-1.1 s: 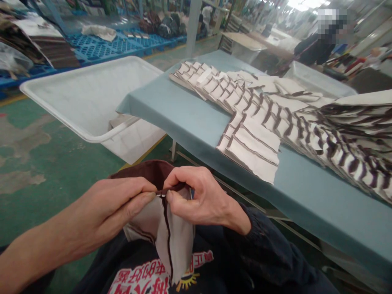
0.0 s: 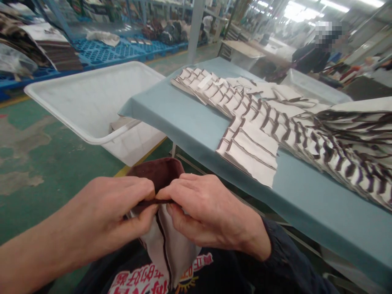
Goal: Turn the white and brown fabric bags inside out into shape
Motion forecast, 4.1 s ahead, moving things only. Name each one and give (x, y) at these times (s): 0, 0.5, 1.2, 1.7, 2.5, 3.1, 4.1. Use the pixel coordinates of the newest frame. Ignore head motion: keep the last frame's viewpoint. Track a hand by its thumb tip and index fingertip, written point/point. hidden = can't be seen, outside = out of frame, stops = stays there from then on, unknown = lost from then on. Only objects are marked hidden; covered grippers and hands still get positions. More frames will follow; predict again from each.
white and brown fabric bag: (164, 229) (176, 226) (168, 220) (163, 215) (168, 218) stops
left hand: (147, 197)/(138, 219) (158, 198)/(141, 223) (156, 184)/(135, 201) (146, 174)/(138, 185) (161, 188)/(171, 193) (160, 185)/(152, 202) (163, 183)/(159, 204)
right hand: (164, 205)/(157, 210) (159, 205)/(175, 201) (163, 192)/(177, 187) (176, 191)/(193, 183) (151, 217)/(178, 199) (152, 212)/(174, 195) (163, 197)/(173, 192)

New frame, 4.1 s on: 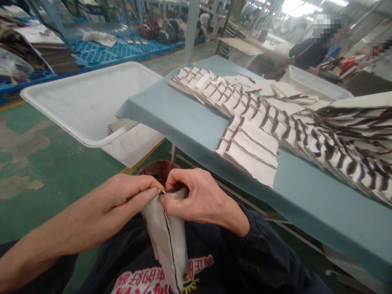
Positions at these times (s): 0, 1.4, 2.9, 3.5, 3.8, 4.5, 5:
white and brown fabric bag: (164, 225) (171, 225) (166, 228) (160, 234) stops
left hand: (160, 188)/(157, 209) (162, 197)/(164, 213) (150, 198)/(156, 217) (149, 200)/(141, 221) (154, 207)/(145, 228) (151, 199)/(148, 221) (144, 199)/(148, 218)
right hand: (161, 202)/(171, 197) (170, 200)/(175, 205) (164, 204)/(171, 207) (130, 226)/(164, 204) (132, 247)/(167, 210) (130, 232)/(165, 208) (149, 211)/(166, 205)

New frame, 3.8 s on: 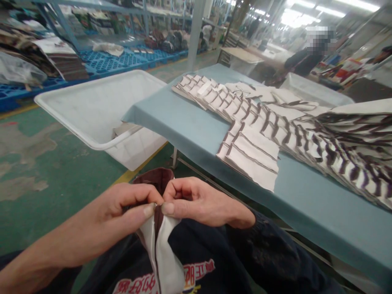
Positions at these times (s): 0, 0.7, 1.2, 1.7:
left hand: (157, 206)/(147, 226) (155, 198)/(150, 220) (148, 198)/(151, 217) (159, 199)/(152, 220)
right hand: (138, 238)/(169, 209) (135, 227)/(167, 207) (152, 210)/(168, 205) (157, 205)/(171, 201)

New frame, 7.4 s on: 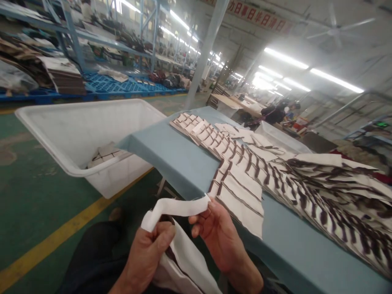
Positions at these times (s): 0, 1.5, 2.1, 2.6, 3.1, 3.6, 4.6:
white and brown fabric bag: (181, 260) outside outside (136, 281) (138, 277) (149, 274) (143, 275)
white label strip: (176, 207) (173, 241) (213, 253) outside (153, 288) (166, 266) (149, 250)
left hand: (174, 221)/(175, 217) (169, 253)/(166, 281) (174, 251)/(165, 264) (138, 231)/(122, 265) (140, 259)/(131, 270) (147, 262)/(145, 273) (149, 259)/(146, 272)
right hand: (207, 198)/(196, 206) (169, 242)/(165, 249) (239, 204)/(225, 215) outside (158, 285)/outside (162, 263)/(163, 280) (148, 246)/(152, 255)

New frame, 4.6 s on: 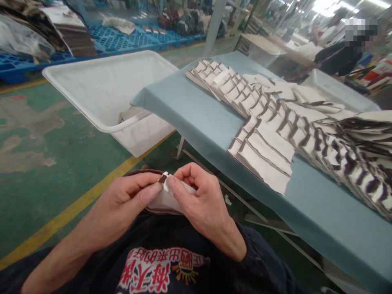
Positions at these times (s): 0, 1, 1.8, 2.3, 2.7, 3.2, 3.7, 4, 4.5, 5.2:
white and brown fabric bag: (163, 198) (155, 203) (154, 205) (156, 200) (164, 212) (168, 218) (169, 231) (168, 229) (168, 231) (167, 225)
white label strip: (167, 183) (160, 184) (157, 189) (158, 194) (169, 209) (166, 207) (176, 231) (177, 226) (175, 225) (169, 221)
left hand: (167, 187)/(166, 198) (154, 187)/(157, 194) (152, 193)/(155, 199) (147, 191)/(155, 204) (151, 194)/(157, 209) (158, 196)/(156, 209) (157, 201)/(168, 223) (155, 202)/(161, 211) (152, 198)/(168, 205) (151, 199)/(165, 199)
right hand: (166, 180)/(171, 187) (163, 182)/(165, 191) (155, 184)/(163, 193) (142, 190)/(164, 191) (150, 188)/(165, 196) (163, 182)/(170, 191) (143, 231)/(176, 203) (151, 218)/(186, 211) (148, 213)/(183, 211) (159, 201)/(180, 210)

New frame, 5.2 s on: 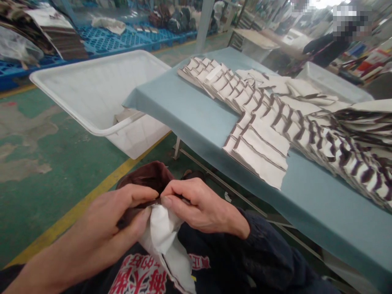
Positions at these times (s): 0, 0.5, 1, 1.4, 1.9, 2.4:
white and brown fabric bag: (159, 229) (156, 231) (164, 241) (160, 237) (160, 241) (158, 233)
white label strip: (161, 225) (164, 232) (157, 249) (160, 242) (164, 247) (171, 242)
left hand: (143, 203)/(157, 202) (152, 201)/(155, 220) (150, 208)/(133, 240) (155, 213)/(137, 233) (147, 214)/(146, 233) (159, 207)/(143, 227)
right hand: (148, 205)/(172, 213) (164, 209)/(165, 216) (154, 229)/(152, 228) (160, 219)/(156, 220) (150, 223)/(163, 230) (151, 223)/(167, 226)

